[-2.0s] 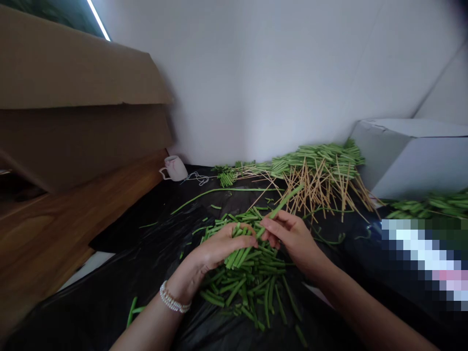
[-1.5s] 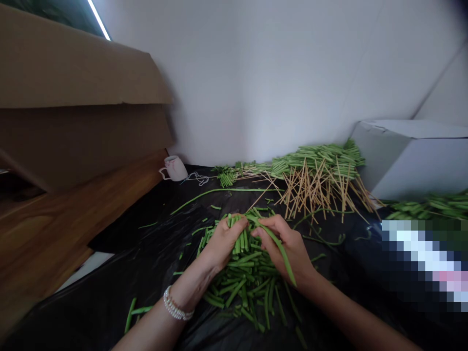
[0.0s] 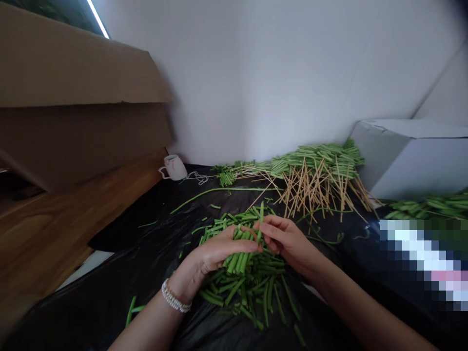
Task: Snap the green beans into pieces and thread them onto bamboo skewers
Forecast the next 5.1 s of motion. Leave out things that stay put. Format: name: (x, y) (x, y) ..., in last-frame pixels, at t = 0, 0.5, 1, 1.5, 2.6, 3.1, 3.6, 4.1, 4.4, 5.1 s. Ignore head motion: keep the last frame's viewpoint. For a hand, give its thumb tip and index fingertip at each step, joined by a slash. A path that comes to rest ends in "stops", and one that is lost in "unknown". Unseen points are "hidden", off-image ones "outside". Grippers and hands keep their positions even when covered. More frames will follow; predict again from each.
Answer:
green bean: (260, 224) (263, 223) (240, 232) (250, 232) hidden hidden hidden hidden hidden hidden
long curved green bean: (223, 189) (223, 189) (223, 189) (223, 189) (223, 189) (223, 189) (223, 189) (223, 189) (222, 174) (339, 180)
handful of green bean pieces: (240, 255) (237, 251) (213, 221) (233, 251) (231, 219) hidden hidden hidden hidden hidden
left hand: (262, 249)/(260, 248) (255, 237)/(251, 236) (224, 205)/(218, 212) (255, 239)/(250, 238) (248, 221)/(246, 217) unknown
right hand: (260, 225)/(257, 231) (270, 216)/(277, 221) (254, 231)/(259, 236) (261, 233)/(251, 234) (280, 209)/(280, 211) (276, 218)/(275, 220) (278, 217)/(273, 221) (275, 220)/(274, 224) (275, 219)/(277, 225) (280, 205)/(279, 220)

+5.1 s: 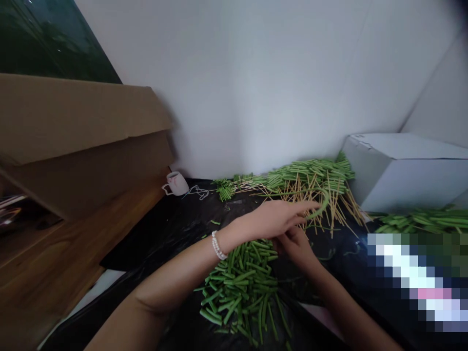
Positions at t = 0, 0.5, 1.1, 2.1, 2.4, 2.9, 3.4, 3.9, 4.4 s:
long curved green bean: (322, 208) (311, 215) (303, 223) (298, 218) (299, 222) (297, 221) (296, 217) (296, 215) (300, 215)
handful of green bean pieces: hidden hidden hidden hidden (252, 239) (248, 222) (260, 227) (257, 230) (254, 234)
left hand: (301, 221)/(322, 211) (262, 232)/(265, 236) (254, 224)/(254, 229) (267, 242)/(264, 252) (261, 224)/(261, 231) (248, 208)/(249, 211) (260, 212)/(261, 216) (267, 225)/(270, 231) (270, 234)/(267, 242)
right hand: (272, 228)/(273, 240) (271, 228)/(274, 228) (272, 227)/(272, 231) (273, 226)/(277, 231) (275, 226)/(270, 226) (267, 230)/(265, 233) (263, 236)/(266, 239) (265, 235)/(270, 240) (270, 230)/(273, 228)

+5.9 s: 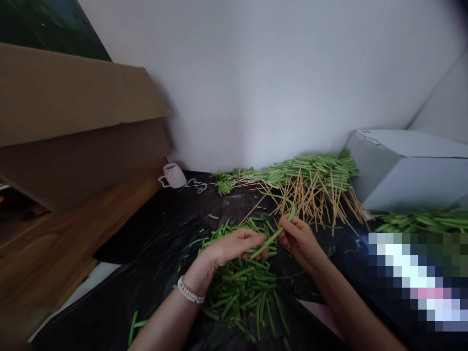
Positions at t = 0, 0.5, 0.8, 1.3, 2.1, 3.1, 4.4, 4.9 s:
long curved green bean: (285, 224) (294, 221) (291, 222) (287, 219) (284, 227) (307, 234) (301, 228) (281, 232)
handful of green bean pieces: hidden (251, 234) (241, 228) (253, 240) (250, 230) (247, 233) (245, 227) (233, 226)
left hand: (269, 237)/(267, 258) (258, 217)/(257, 225) (250, 210)/(249, 219) (273, 247)/(269, 253) (265, 226)/(258, 236) (254, 214)/(252, 224) (258, 218)/(255, 224) (245, 208)/(239, 218)
right hand: (281, 220)/(281, 226) (277, 224)/(271, 225) (271, 229)/(267, 234) (280, 221)/(282, 227) (270, 233)/(266, 236) (273, 230)/(265, 225) (275, 227)/(270, 223) (267, 234)/(261, 233)

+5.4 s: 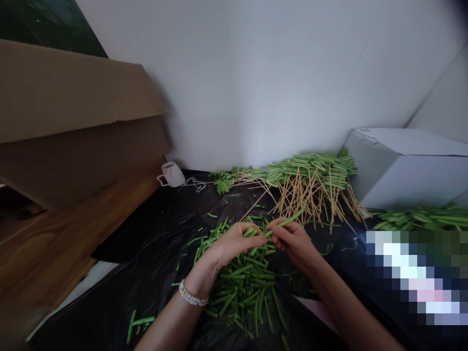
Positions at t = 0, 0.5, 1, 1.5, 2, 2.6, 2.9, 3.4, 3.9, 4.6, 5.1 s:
long curved green bean: (282, 224) (282, 227) (272, 232) (274, 225) (265, 225) (268, 235) (264, 240) (258, 227) hidden hidden hidden
handful of green bean pieces: (250, 234) (244, 228) (243, 224) (246, 228) (242, 233) (249, 234) (250, 236) (249, 231) (251, 229) (212, 223) hidden
left hand: (272, 241)/(262, 240) (259, 219)/(252, 226) (262, 222)/(257, 228) (266, 229)/(258, 232) (253, 217)/(246, 225) (270, 236)/(263, 241) (270, 234)/(266, 244) (264, 233)/(259, 239) (269, 229)/(265, 234) (224, 207)/(224, 206) (232, 225)/(230, 223)
right hand: (272, 226)/(269, 229) (271, 227)/(268, 225) (267, 232)/(266, 234) (276, 223)/(276, 224) (269, 229)/(267, 227) (272, 227)/(271, 228) (275, 222)/(277, 227) (268, 234)/(258, 226) (267, 232)/(267, 245) (299, 210)/(293, 205) (282, 223)/(276, 221)

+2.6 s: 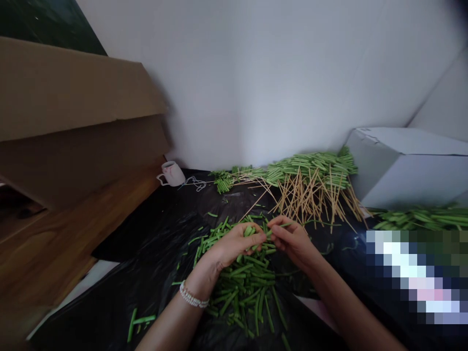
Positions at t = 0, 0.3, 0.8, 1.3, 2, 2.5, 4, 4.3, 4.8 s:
long curved green bean: (268, 234) (264, 239) (258, 227) hidden hidden hidden hidden hidden hidden
handful of green bean pieces: (249, 233) (250, 235) (249, 230) (252, 229) (213, 222) hidden hidden hidden hidden
pile of snapped green beans: (242, 277) (242, 277) (242, 277) (242, 277) (242, 277) (242, 277) (234, 258) (231, 251) (228, 253)
left hand: (270, 235)/(263, 240) (271, 233)/(266, 244) (265, 233)/(259, 239) (270, 228)/(266, 234) (224, 207)/(224, 205) (232, 224)/(230, 223) (234, 222)/(236, 212) (211, 206)/(216, 207) (216, 215)/(219, 219)
right hand: (273, 226)/(271, 227) (276, 221)/(277, 226) (268, 233)/(258, 226) (267, 231)/(267, 244) (299, 209)/(294, 205) (282, 222)/(277, 220) (275, 230)/(273, 231) (273, 231)/(272, 233) (264, 238)/(265, 244)

